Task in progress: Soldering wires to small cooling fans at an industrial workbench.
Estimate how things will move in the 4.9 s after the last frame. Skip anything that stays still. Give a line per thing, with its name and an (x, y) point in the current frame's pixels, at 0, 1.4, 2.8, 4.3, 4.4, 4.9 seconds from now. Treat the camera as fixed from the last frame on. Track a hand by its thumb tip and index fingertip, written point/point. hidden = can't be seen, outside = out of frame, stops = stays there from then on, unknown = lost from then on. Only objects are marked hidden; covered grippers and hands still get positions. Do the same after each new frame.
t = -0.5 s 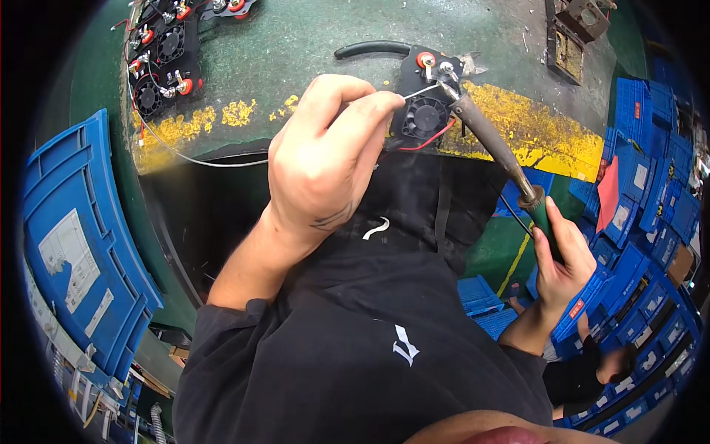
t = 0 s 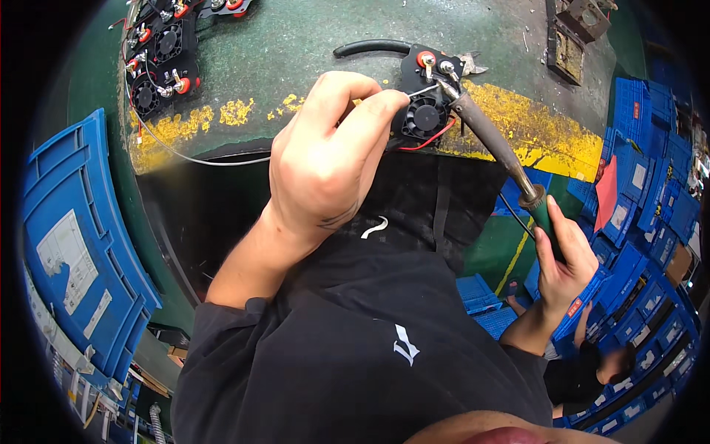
green-handled soldering iron: (510, 164) (550, 87) (534, 72) (542, 75) stops
long silver solder wire: (194, 160) (197, 164) (96, 134) (110, 140) (111, 135) (110, 123)
black cooling fan assembly with wires: (426, 102) (428, 101) (217, 50) (225, 48) stops
left hand: (381, 112)/(394, 95) (438, 146)/(397, 79) (237, 74)/(190, 76) (259, 103)/(245, 88) (265, 108)/(257, 89) (280, 114)/(276, 100)
right hand: (536, 230)/(550, 199) (545, 143)/(565, 122) (541, 126)/(556, 102) (544, 130)/(558, 107) (547, 133)/(560, 111) (544, 127)/(556, 105)

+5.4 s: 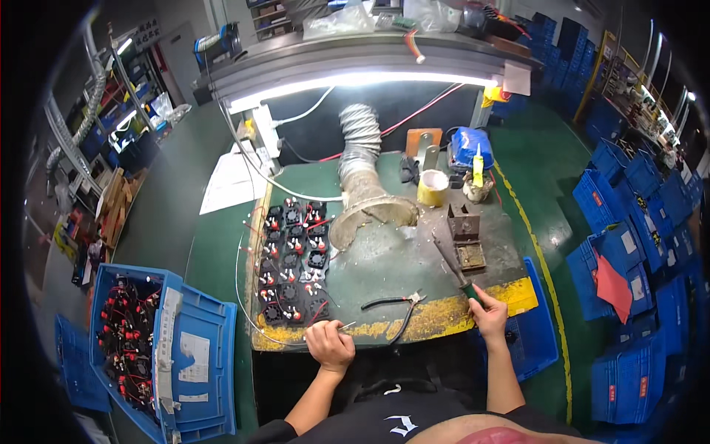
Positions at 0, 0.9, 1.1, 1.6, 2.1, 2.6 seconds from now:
long silver solder wire: (246, 316) (254, 311) (261, 315) (263, 314) (253, 297) (289, 348)
black-handled wire cutters: (402, 307) (402, 307) (402, 307) (404, 303) (393, 261) (392, 265)
left hand: (340, 332)/(338, 325) (344, 328)/(339, 315) (373, 313)/(370, 301) (381, 293)/(371, 291) (371, 257)/(362, 254) (385, 334)/(382, 328)

